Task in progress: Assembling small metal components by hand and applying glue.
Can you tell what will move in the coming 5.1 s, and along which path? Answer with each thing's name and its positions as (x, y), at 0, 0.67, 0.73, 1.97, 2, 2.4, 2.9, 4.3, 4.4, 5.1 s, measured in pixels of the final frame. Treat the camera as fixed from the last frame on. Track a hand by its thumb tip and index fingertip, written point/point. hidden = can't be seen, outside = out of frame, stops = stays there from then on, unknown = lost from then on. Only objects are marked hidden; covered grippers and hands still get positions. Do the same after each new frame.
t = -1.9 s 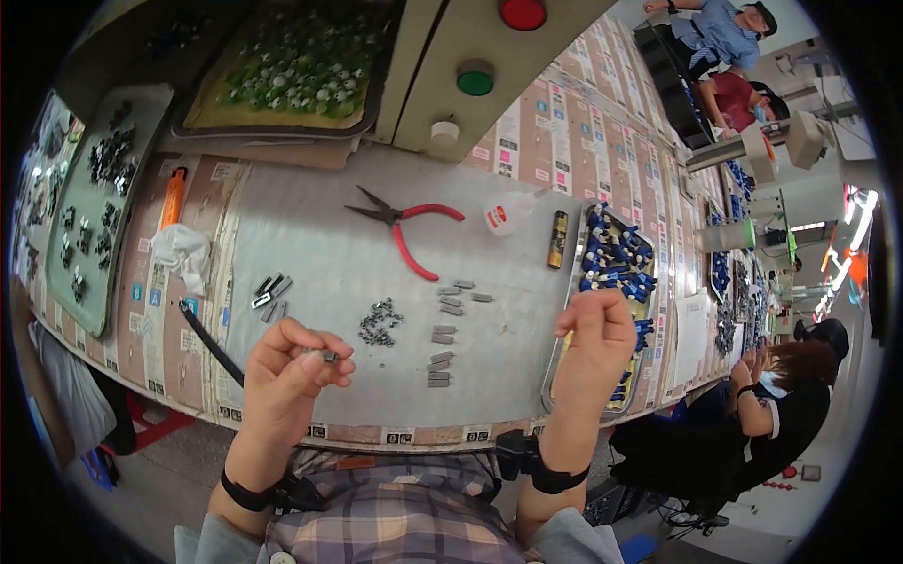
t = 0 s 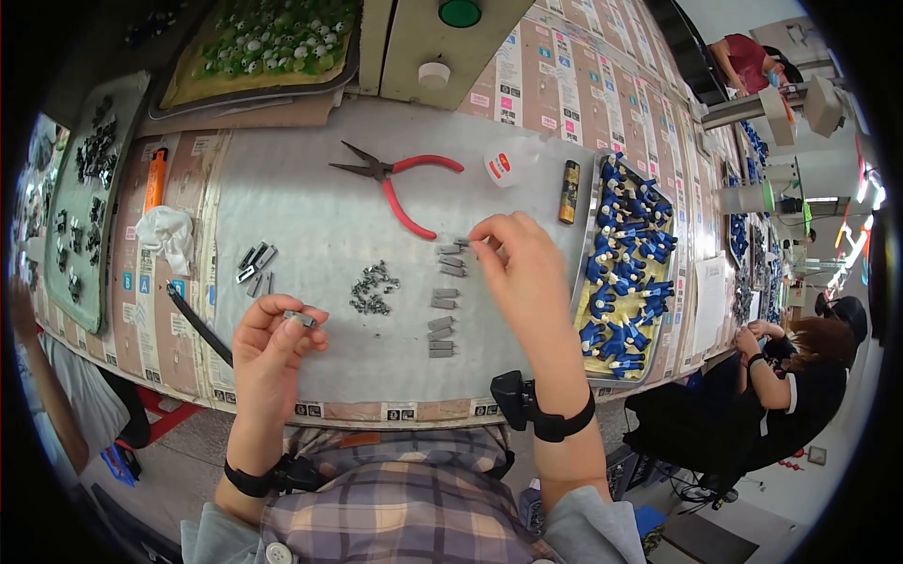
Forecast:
left hand: (295, 320)/(296, 302) (290, 318)/(293, 298) (289, 317)/(292, 297) (282, 318)/(286, 297) (282, 318)/(285, 297) (282, 321)/(283, 301) (305, 317)/(303, 302) (334, 344)/(342, 331) stops
right hand: (484, 247)/(487, 241) (495, 268)/(501, 261) (484, 286)/(488, 277) (469, 322)/(475, 317) (468, 322)/(474, 317) (453, 327)/(454, 318) (471, 317)/(476, 307) unknown

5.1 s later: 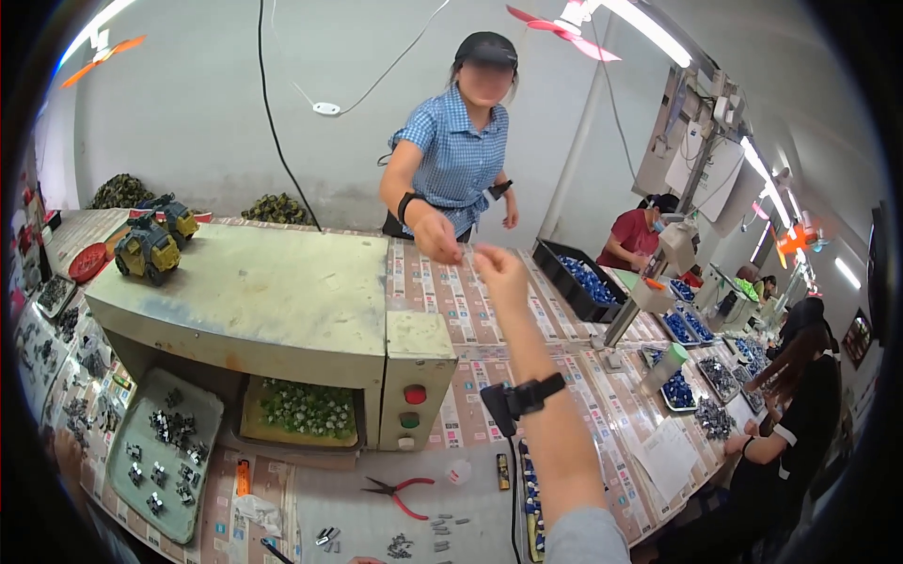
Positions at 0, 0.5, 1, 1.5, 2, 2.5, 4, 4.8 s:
gray rectangular metal housing: hidden (365, 539) (396, 539) (394, 545) (397, 546) (397, 547) (331, 559) (352, 556)
translucent glue bottle with red label: (459, 472) (459, 472) (463, 458) (477, 531) (472, 536) (460, 548) (452, 462) (452, 462)
left hand: outside/(382, 562) (359, 539)/(360, 533) (382, 540)/(389, 531) (385, 546)/(392, 535) (388, 546)/(394, 538) (388, 546)/(394, 540) (323, 559)/(326, 551) (344, 556)/(347, 550)
right hand: (476, 255)/(477, 249) (517, 437)/(524, 422) (455, 457)/(462, 445) (473, 543)/(478, 524) (480, 548)/(495, 526) outside/(479, 536) (465, 497)/(473, 482) (424, 550)/(424, 547)

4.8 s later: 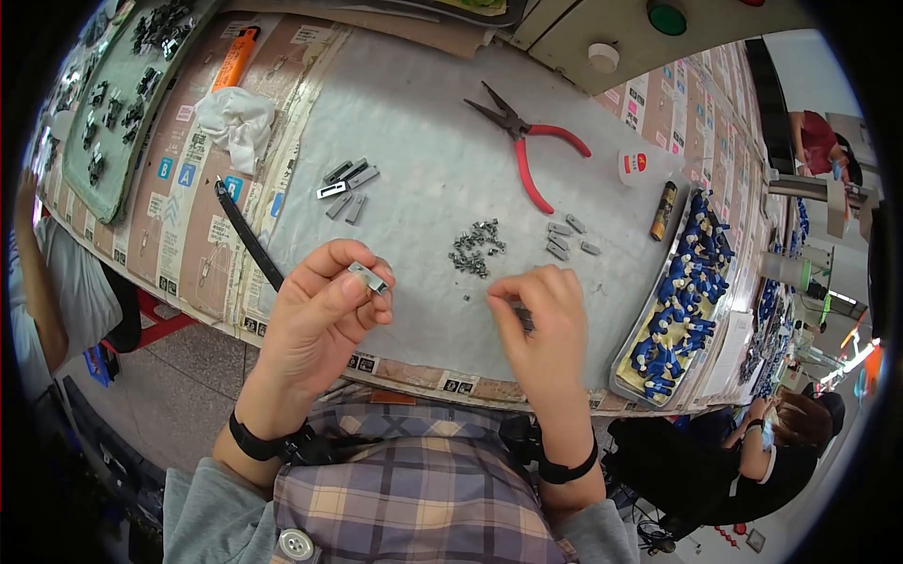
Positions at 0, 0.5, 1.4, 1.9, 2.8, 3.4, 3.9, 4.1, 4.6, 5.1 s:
gray rectangular metal housing: (367, 278) (374, 275) (409, 286) (445, 303) (447, 314) (454, 332) (452, 325) (454, 325) (461, 329) (464, 331)
tiny metal insert: hidden hidden (488, 281) (468, 308) (471, 320) (477, 336) (490, 334) (481, 329) (472, 329) hidden
left hand: (350, 276)/(364, 256) (357, 274)/(370, 255) (394, 289)/(406, 267) (431, 308)/(437, 284) (443, 327)/(454, 298) (452, 342)/(464, 316) (449, 339)/(450, 315) (445, 340)/(448, 314) (441, 341)/(437, 331) (445, 341)/(446, 346)
right hand: (499, 296)/(504, 291) (494, 300)/(500, 295) (497, 294)/(504, 288) (472, 315)/(475, 307) (473, 318)/(484, 314) (479, 337)/(495, 333) (496, 337)/(503, 332) (491, 331)/(493, 328) (478, 335)/(485, 328) (474, 337)/(482, 331)

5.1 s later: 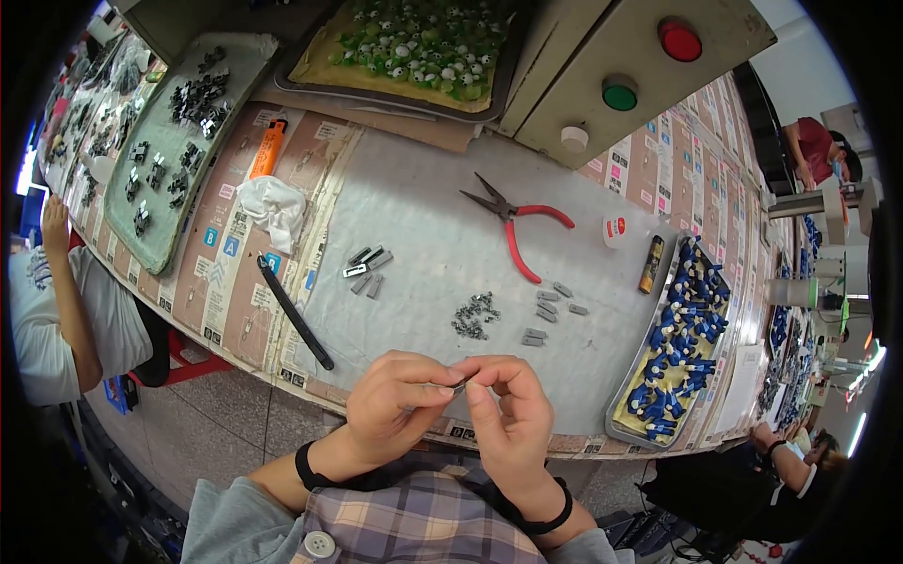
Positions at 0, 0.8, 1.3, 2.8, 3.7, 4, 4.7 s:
gray rectangular metal housing: (461, 382) (457, 387) (457, 391) (468, 411) (462, 405) (460, 407) (469, 424)
left hand: (448, 390)/(445, 393) (448, 397)/(442, 386) (450, 401)/(449, 384) (457, 418)/(459, 411) (458, 415)/(461, 394) (457, 411)/(462, 398) (462, 429)/(469, 416)
right hand: (470, 386)/(476, 382) (472, 392)/(478, 387) (478, 397)/(486, 390) (480, 416)/(490, 411) (491, 414)/(496, 406) (494, 417)/(497, 408) (488, 426)/(481, 423)

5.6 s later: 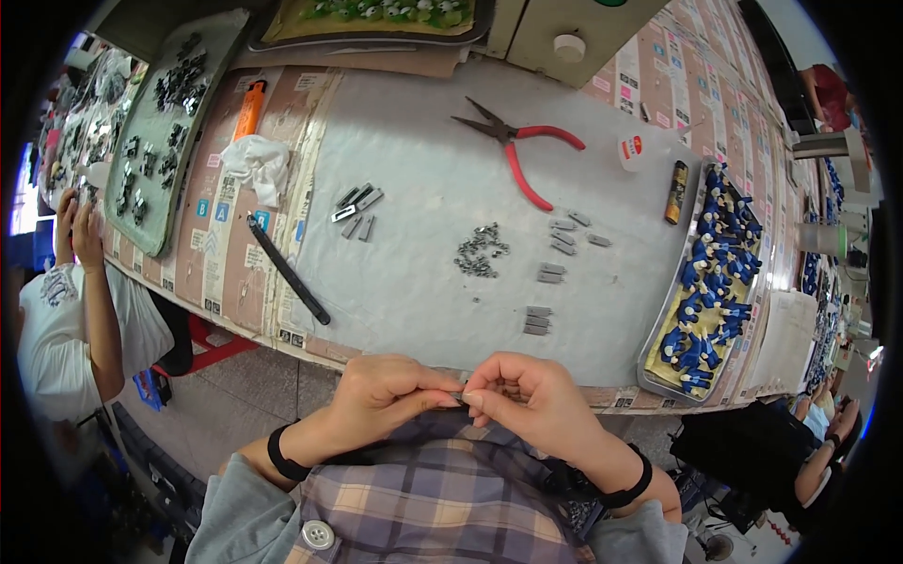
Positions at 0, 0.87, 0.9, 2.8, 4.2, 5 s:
gray rectangular metal housing: (459, 396) (397, 403) (391, 404) stops
left hand: (448, 401)/(454, 383) (387, 405)/(400, 394) (381, 407)/(392, 396) (370, 392)/(389, 398) (372, 401)/(389, 403) (373, 400)/(392, 398)
right hand: (471, 395)/(469, 395) (430, 401)/(429, 400) (429, 403)/(428, 402) (377, 431)/(390, 398) (381, 424)/(390, 405) (371, 421)/(383, 411)

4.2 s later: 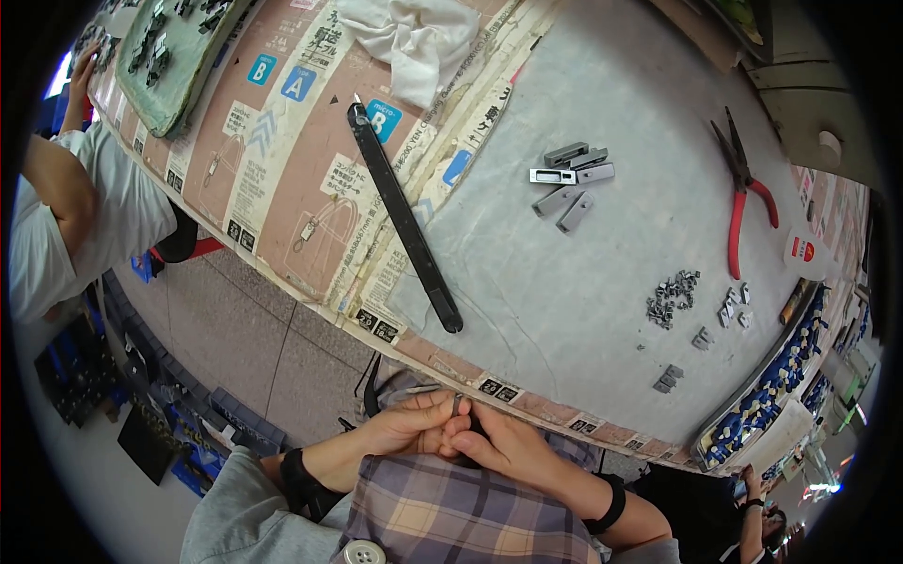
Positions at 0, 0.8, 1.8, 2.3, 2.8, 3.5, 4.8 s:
gray rectangular metal housing: (457, 403) (461, 401) (466, 425) (484, 438) (575, 452) (589, 445) (598, 448)
left hand: (442, 400)/(464, 408) (443, 398)/(468, 402) (448, 429)/(469, 414) (460, 448)/(482, 418) (496, 439)/(500, 432) (588, 454)/(578, 445) (568, 434)/(569, 442)
right hand: (451, 436)/(451, 397) (438, 427)/(444, 406) (458, 438)/(450, 396) (482, 446)/(471, 431) (568, 457)/(574, 445) (589, 452)/(597, 450) (595, 450)/(601, 454)

